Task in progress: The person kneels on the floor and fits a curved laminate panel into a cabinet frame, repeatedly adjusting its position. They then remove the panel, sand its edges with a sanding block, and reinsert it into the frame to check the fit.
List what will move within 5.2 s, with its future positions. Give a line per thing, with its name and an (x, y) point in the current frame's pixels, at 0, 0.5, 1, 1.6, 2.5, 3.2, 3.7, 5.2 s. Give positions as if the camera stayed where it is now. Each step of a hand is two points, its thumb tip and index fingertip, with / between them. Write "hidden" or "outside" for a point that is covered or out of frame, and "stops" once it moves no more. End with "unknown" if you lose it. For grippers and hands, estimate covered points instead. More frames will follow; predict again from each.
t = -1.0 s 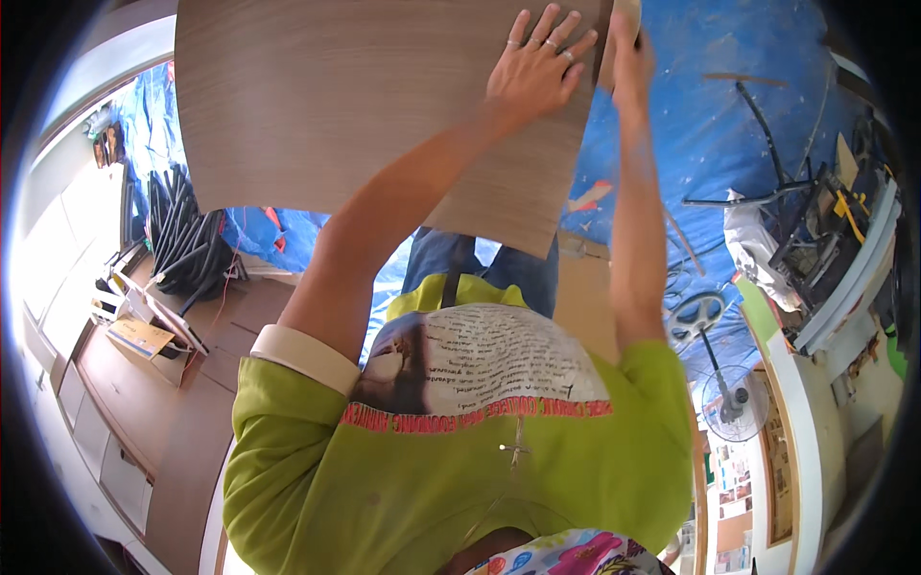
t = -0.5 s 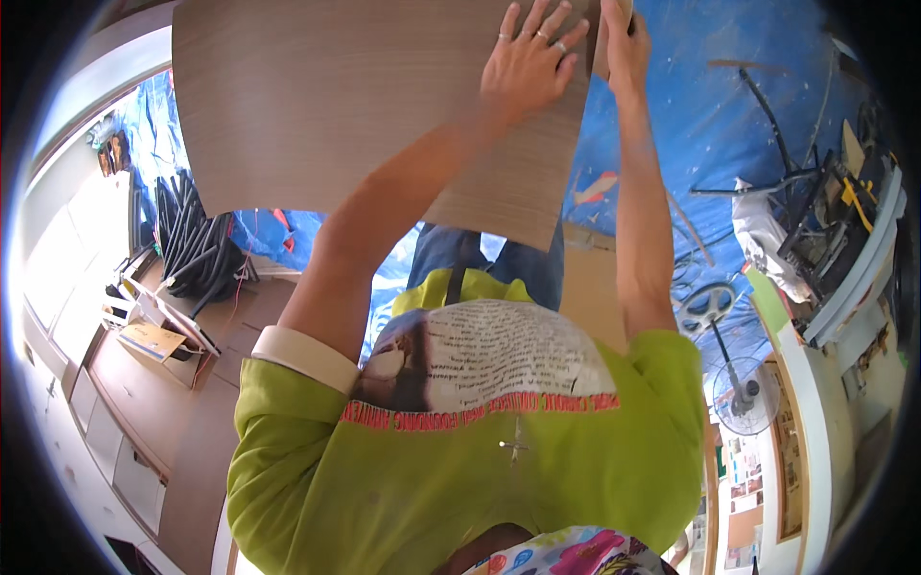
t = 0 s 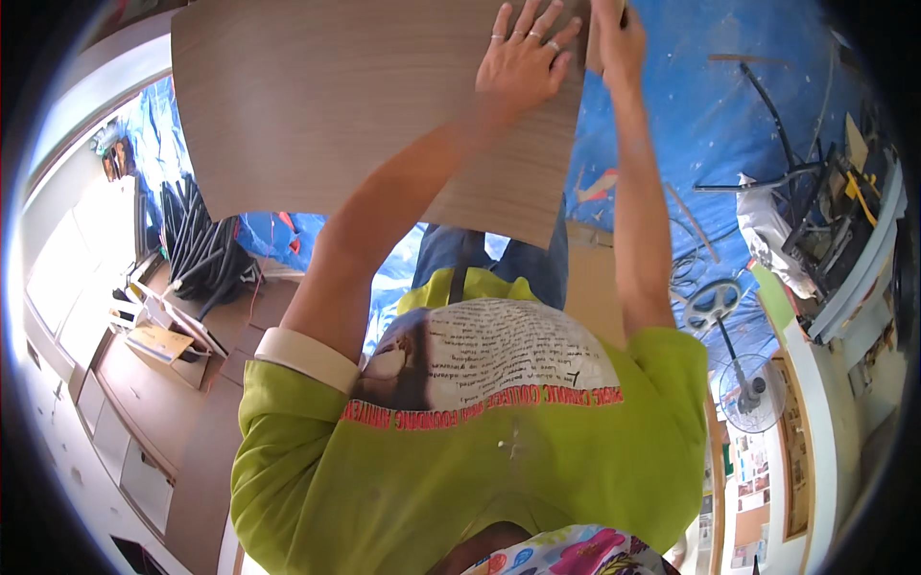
wooden sanding block: (604, 20) (593, 29) (594, 37) (584, 115) (583, 126) (597, 34) (597, 31) (593, 37)
right hand: (597, 7)/(597, 12) (588, 6)/(590, 7) (589, 20)/(587, 26) (579, 89)/(585, 82) (578, 108)/(586, 100) (587, 26)/(587, 30) (592, 9)/(587, 14) (588, 12)/(592, 18)

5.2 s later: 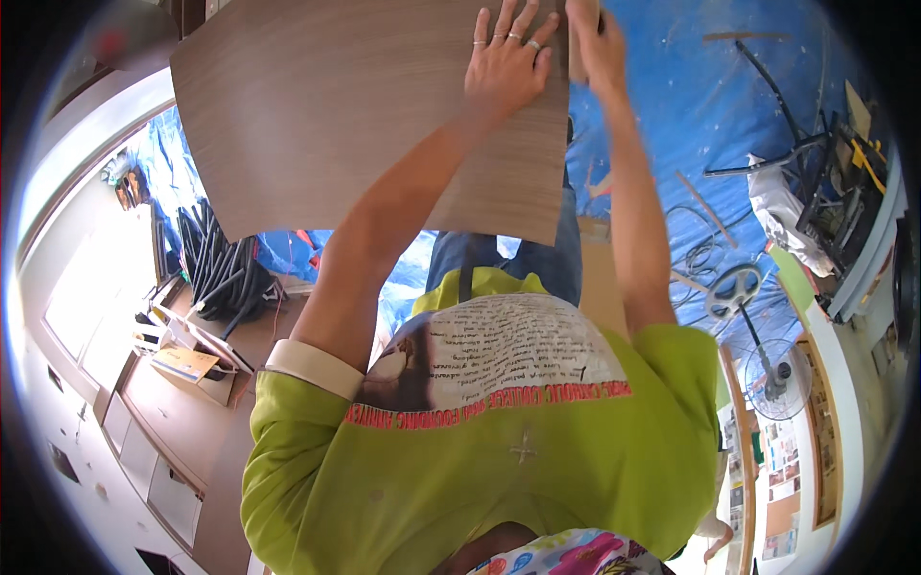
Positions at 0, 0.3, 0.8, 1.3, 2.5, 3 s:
wooden sanding block: (581, 32) (577, 114) (575, 160) (576, 120) (618, 171) (635, 122)
right hand: (573, 7)/(580, 12) (567, 104)/(579, 98) (566, 144)/(574, 134) (567, 103)/(579, 94) (610, 158)/(609, 156) (607, 142)/(665, 134)

